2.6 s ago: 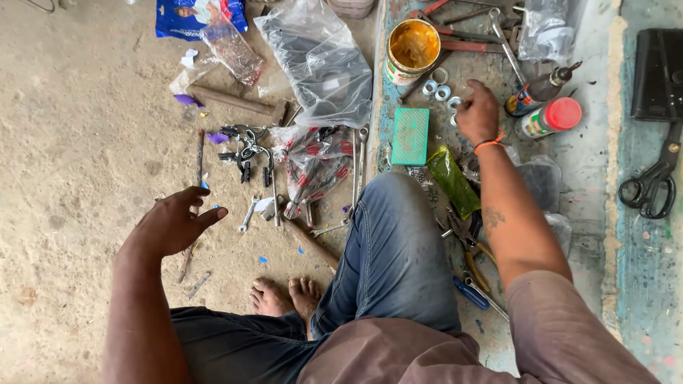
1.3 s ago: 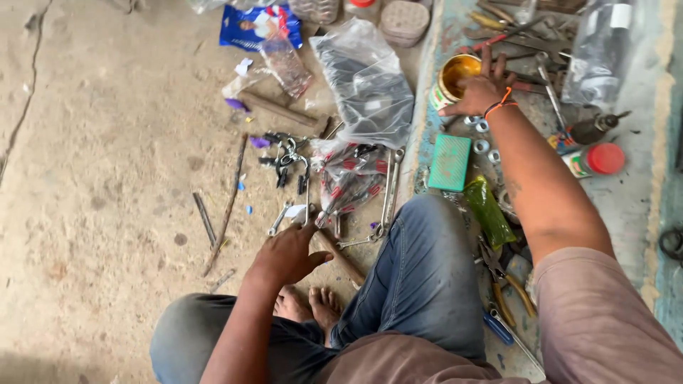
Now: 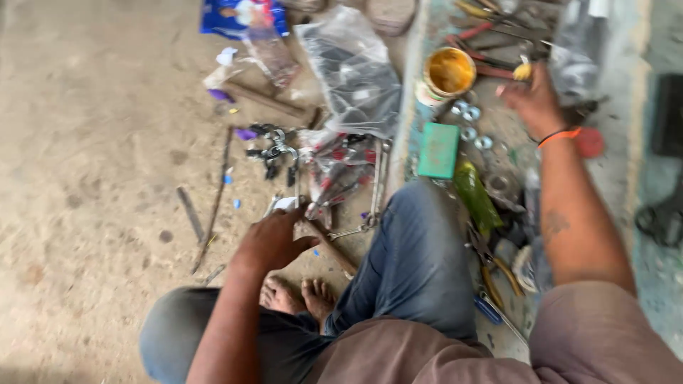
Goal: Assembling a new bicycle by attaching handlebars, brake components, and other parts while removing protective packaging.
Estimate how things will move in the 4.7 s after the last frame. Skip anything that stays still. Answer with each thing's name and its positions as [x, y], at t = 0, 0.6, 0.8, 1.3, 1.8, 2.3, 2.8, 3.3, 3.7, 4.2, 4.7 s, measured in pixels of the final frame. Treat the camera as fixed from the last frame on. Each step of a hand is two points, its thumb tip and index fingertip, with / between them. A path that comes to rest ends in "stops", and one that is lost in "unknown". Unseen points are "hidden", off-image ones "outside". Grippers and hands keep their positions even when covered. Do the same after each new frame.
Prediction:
silver metal bearing cup: [483, 142] [501, 139] [447, 213] [322, 218] [296, 237] [282, 258] [288, 228] [279, 243] [289, 233] [277, 230] [290, 228]
left hand: [319, 242]/[303, 209] [306, 222]/[305, 207] [311, 198]/[331, 193] [309, 191]/[319, 172] [321, 191]/[340, 179] [325, 199]/[350, 192] [322, 194]/[329, 178] [318, 196]/[329, 167] [327, 199]/[336, 176] [320, 190]/[327, 172] [325, 195]/[327, 181]
right hand: [495, 96]/[519, 66] [452, 143]/[478, 119] [370, 203]/[385, 172] [387, 242]/[365, 196] [369, 231]/[364, 203] [365, 239]/[347, 229] [375, 260]/[390, 180] [379, 236]/[400, 147] [355, 254]/[379, 164] [341, 240]/[343, 215] [321, 251]/[312, 207]

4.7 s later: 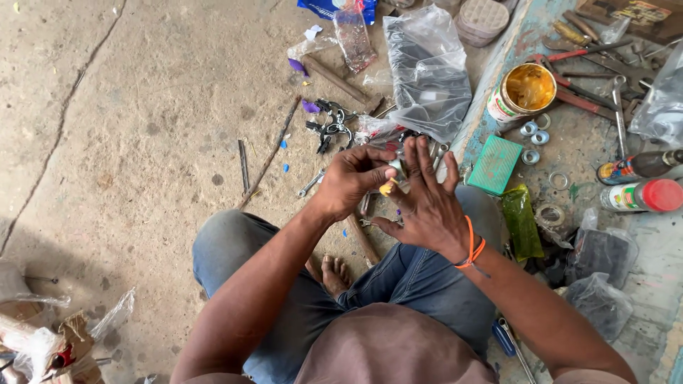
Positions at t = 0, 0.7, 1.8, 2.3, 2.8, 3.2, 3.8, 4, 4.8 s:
silver metal bearing cup: [397, 169] [390, 165] [397, 165] [397, 175] [393, 164] [388, 165] [387, 159] [390, 168] [389, 163]
left hand: [389, 172]/[392, 160] [374, 160]/[391, 146] [377, 165]/[385, 155] [381, 175]/[401, 141] [379, 171]/[392, 152] [377, 171]/[390, 150] [378, 168]/[390, 146] [377, 171]/[395, 151] [377, 172]/[388, 142]
right hand: [371, 222]/[380, 176] [398, 221]/[401, 164] [381, 221]/[403, 161] [404, 211]/[402, 177] [431, 229]/[410, 176] [406, 212]/[452, 144] [376, 221]/[395, 178] [407, 222]/[417, 173] [442, 227]/[468, 148]

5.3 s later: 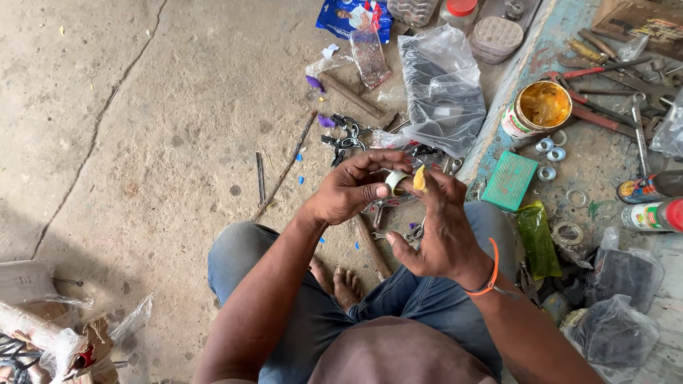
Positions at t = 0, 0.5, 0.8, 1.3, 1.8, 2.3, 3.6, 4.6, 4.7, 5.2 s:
silver metal bearing cup: [397, 183] [374, 234] [359, 267] [359, 267] [359, 267] hidden [530, 199] [511, 195] stops
silver metal bearing cup: [546, 173] [546, 173] [546, 173] [546, 173] [546, 173] [546, 173] hidden [408, 196] stops
left hand: [386, 189]/[400, 155] [389, 180]/[401, 159] [321, 148]/[316, 113] [206, 172]/[221, 189] [343, 237]/[340, 230] [352, 288]/[355, 286] [504, 186]/[507, 193] [399, 205]/[409, 180] stops
right hand: [393, 236]/[428, 169] [414, 195]/[458, 149] [446, 166]/[497, 130] [354, 222]/[348, 181] [404, 148]/[414, 118] [551, 188]/[605, 166] [525, 213]/[610, 214] [479, 239]/[459, 183] [471, 248]/[442, 186] [406, 239]/[419, 198]

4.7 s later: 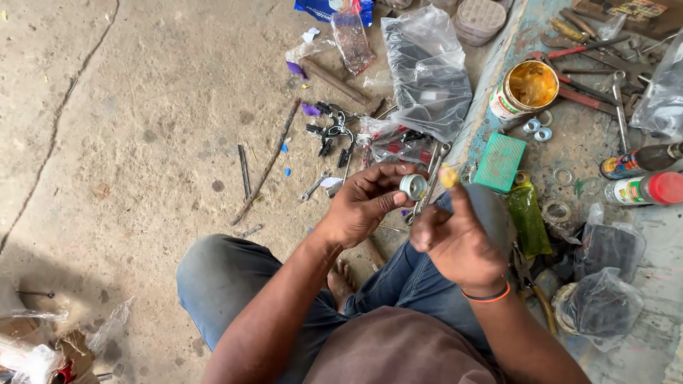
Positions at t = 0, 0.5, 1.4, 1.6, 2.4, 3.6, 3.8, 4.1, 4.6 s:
silver metal bearing cup: [413, 187] [408, 190] [404, 180] [405, 183] [402, 188] [397, 175] [405, 186] [404, 181] [399, 179]
left hand: [401, 198]/[410, 170] [399, 198]/[408, 173] [394, 195]/[400, 175] [395, 193]/[397, 180] [392, 193]/[411, 167] [384, 183]/[390, 154] [392, 195]/[407, 157] [388, 195]/[400, 168] [385, 194]/[390, 171]
right hand: [484, 240]/[448, 175] [410, 233]/[423, 188] [421, 251]/[435, 175] [389, 237]/[422, 175] [425, 209]/[409, 193] [439, 212]/[423, 192] [433, 216]/[417, 191] [411, 233]/[400, 190] [449, 241]/[424, 189]

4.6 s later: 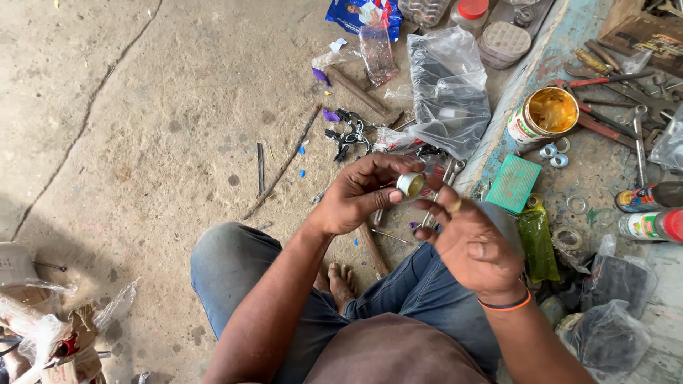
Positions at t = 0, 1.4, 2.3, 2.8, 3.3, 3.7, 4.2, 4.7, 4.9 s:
silver metal bearing cup: [411, 185] [561, 182] stops
silver metal bearing cup: [559, 160] [559, 160] [559, 160] [491, 168] [430, 187] [426, 190] [426, 188] [428, 178] [427, 178]
left hand: [398, 195]/[406, 172] [385, 217]/[399, 162] [378, 218]/[389, 167] [419, 185]/[417, 175] [421, 183]/[434, 174] [422, 184]/[432, 177] [411, 176]/[430, 179] [415, 188]/[420, 170] [414, 185]/[419, 171]
right hand: [457, 248]/[439, 194] [529, 144]/[547, 119] [554, 154]/[589, 137] [488, 181]/[530, 157] [425, 219]/[455, 181] [423, 223]/[438, 194] [425, 242]/[453, 195] [473, 236]/[485, 173] [416, 244]/[473, 178]

